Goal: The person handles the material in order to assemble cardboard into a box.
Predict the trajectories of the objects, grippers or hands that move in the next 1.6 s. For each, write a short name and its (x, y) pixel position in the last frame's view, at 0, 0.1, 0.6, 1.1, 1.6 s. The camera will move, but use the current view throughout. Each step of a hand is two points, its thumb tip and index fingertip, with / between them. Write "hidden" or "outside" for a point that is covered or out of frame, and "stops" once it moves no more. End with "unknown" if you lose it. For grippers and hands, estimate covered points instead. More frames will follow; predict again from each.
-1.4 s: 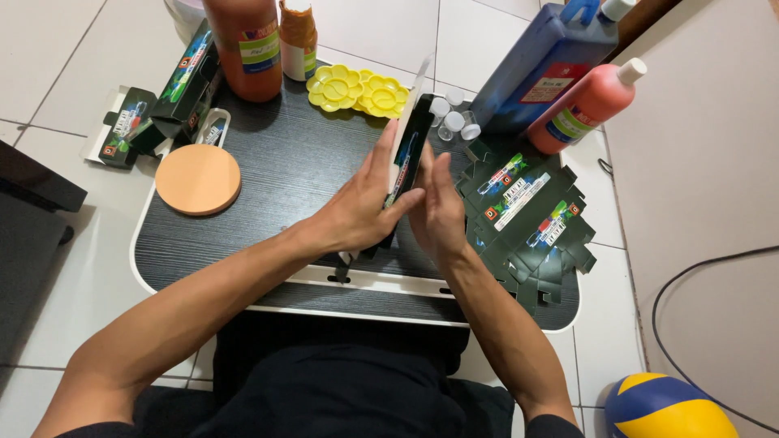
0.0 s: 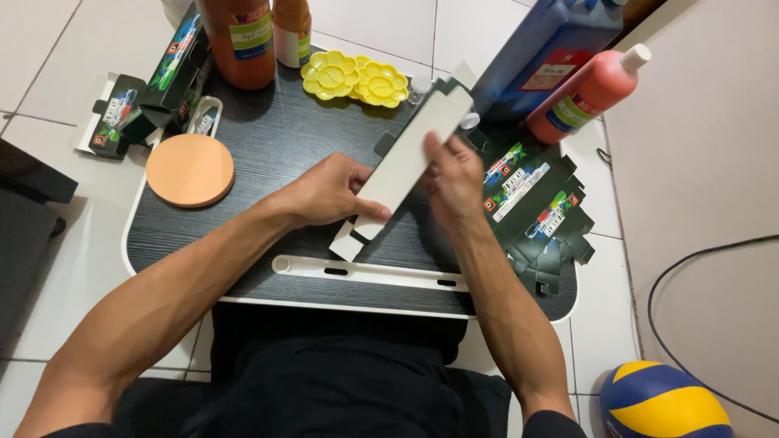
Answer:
flattened toothpaste carton with white inside: (404, 167) (404, 166) (405, 165) (388, 148) (375, 150)
left hand: (387, 219)/(388, 199) (386, 222)/(388, 193) (409, 195)/(383, 147) (344, 121)/(353, 113) (327, 104)/(336, 97)
right hand: (430, 132)/(424, 130) (416, 142)/(414, 141) (426, 135)/(422, 131) (410, 145)/(428, 139) (427, 147)/(482, 136)

